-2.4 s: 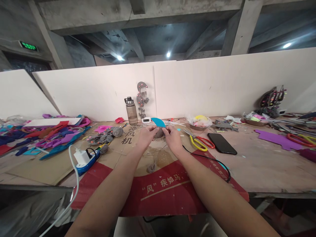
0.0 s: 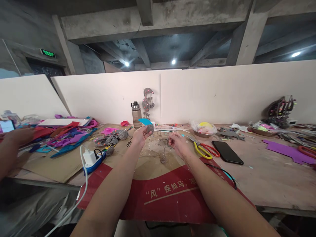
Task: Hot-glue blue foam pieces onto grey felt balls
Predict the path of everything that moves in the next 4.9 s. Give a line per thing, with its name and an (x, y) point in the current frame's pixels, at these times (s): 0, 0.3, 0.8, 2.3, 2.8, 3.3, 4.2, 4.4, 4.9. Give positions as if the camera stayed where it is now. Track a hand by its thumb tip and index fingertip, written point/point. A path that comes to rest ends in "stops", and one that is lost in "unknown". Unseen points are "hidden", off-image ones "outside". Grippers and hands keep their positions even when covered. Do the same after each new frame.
blue hot glue gun: hidden hidden hidden (174, 141) (173, 124) (166, 129) stops
grey yarn string: (164, 153) (162, 152) (163, 152) (155, 154) stops
left hand: (147, 126)/(146, 127) (143, 125)/(142, 126) (145, 125)/(144, 125) (143, 124)/(143, 126) (149, 125)/(149, 126) (152, 128)/(151, 128) stops
right hand: (170, 136)/(172, 137) (173, 136)/(174, 136) (171, 132)/(172, 136) (177, 146)/(179, 144) (172, 135)/(172, 129) (165, 137)/(164, 134) stops

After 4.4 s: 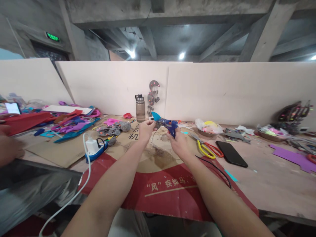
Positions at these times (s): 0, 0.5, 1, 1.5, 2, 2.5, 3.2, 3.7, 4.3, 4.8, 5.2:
blue foam and grey felt piece: (156, 118) (155, 118) (155, 118) (154, 118) (153, 118) (153, 118) (155, 117) (162, 120) (166, 121) (168, 123) (169, 123)
blue hot glue gun: (170, 126) (170, 125) (170, 125) (171, 125) (171, 125) (172, 125) (174, 136) (171, 139) stops
left hand: (156, 122)/(157, 123) (155, 121)/(156, 122) (155, 120)/(155, 121) (154, 120)/(154, 121) (154, 120)/(154, 121) (154, 120)/(154, 121) (156, 119)/(156, 121) (161, 123)/(161, 123) (165, 124)/(166, 124) stops
right hand: (169, 134)/(169, 129) (169, 133)/(169, 127) (170, 133)/(170, 126) (171, 133)/(170, 126) (171, 133)/(170, 127) (171, 133)/(171, 126) (172, 141)/(173, 142) (166, 133)/(168, 131) (172, 128)/(171, 130) (168, 135)/(170, 130) (171, 128)/(171, 130)

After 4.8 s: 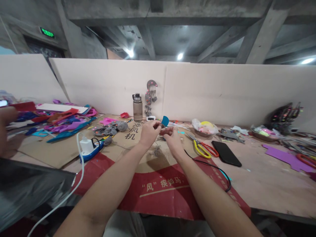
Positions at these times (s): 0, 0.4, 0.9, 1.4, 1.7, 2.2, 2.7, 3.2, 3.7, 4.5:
left hand: (161, 125)/(162, 125) (161, 125)/(163, 125) (164, 126)/(165, 127) (164, 125)/(165, 125) (163, 125)/(163, 125) (162, 125)/(162, 125) (162, 125)/(162, 125) (162, 125)/(163, 124) (166, 125)/(165, 127) (168, 127)/(168, 126)
right hand: (164, 135)/(167, 130) (167, 128)/(168, 130) (171, 127)/(171, 129) (172, 127)/(172, 130) (170, 127)/(170, 128) (169, 127)/(170, 130) stops

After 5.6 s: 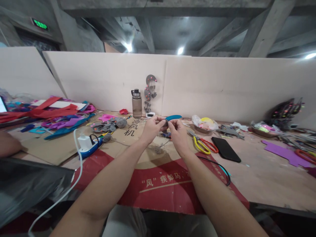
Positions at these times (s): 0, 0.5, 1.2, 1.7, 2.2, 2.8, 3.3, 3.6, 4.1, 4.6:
blue foam and grey felt piece: (171, 119) (171, 119) (143, 107) (129, 107) (143, 108) (150, 112) (155, 114) (154, 112) (157, 112) (158, 113)
blue hot glue gun: (166, 134) (166, 134) (166, 134) (166, 134) (166, 134) (170, 135) (176, 126) (181, 114) (171, 119) (169, 120)
grey yarn string: (159, 149) (158, 149) (156, 130) (159, 157) (147, 167) stops
left hand: (167, 121)/(165, 121) (167, 122)/(166, 121) (139, 109)/(138, 110) (125, 110)/(124, 112) (138, 110)/(137, 111) (145, 114)/(146, 115) (150, 115)/(150, 115) (150, 114)/(149, 114) (154, 115)/(152, 115) (155, 116)/(151, 116)
right hand: (170, 123)/(169, 125) (169, 123)/(169, 125) (166, 125)/(166, 129) (179, 123)/(176, 128) (156, 156)/(159, 160) (175, 139)/(179, 140) (176, 134)/(178, 134) (176, 124)/(177, 121) (170, 126)/(170, 123) (168, 127)/(170, 121)

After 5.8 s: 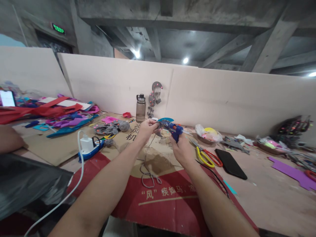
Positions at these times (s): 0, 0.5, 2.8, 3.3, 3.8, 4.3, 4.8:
blue foam and grey felt piece: (164, 121) (164, 120) (164, 119) (169, 123) (170, 121) (172, 123) (173, 123)
blue hot glue gun: (174, 130) (174, 129) (177, 141) (174, 144) stops
left hand: (160, 123)/(156, 124) (159, 122)/(156, 123) (158, 122)/(156, 121) (163, 127)/(165, 124) (165, 128)/(166, 125) (166, 126)/(166, 125) (167, 125)/(166, 124)
right hand: (172, 137)/(173, 133) (172, 136)/(173, 132) (179, 142)/(184, 142) (164, 132)/(169, 129) (169, 133)/(166, 129) (169, 135)/(165, 127) (169, 136)/(166, 128)

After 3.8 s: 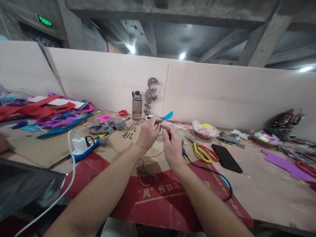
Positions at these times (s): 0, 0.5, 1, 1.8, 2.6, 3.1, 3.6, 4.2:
blue foam and grey felt piece: (166, 118) (168, 120) (169, 120) (170, 121) (171, 123) (172, 124) stops
left hand: (162, 125)/(162, 122) (162, 123)/(162, 122) (163, 122)/(162, 121) (164, 122)/(163, 123) (164, 123)/(163, 125) (164, 123)/(166, 124) (164, 123)/(163, 125) (174, 133)/(175, 129)
right hand: (165, 130)/(162, 126) (165, 132)/(162, 124) (166, 133)/(162, 125) (169, 130)/(166, 126) (175, 128)/(174, 128) unknown

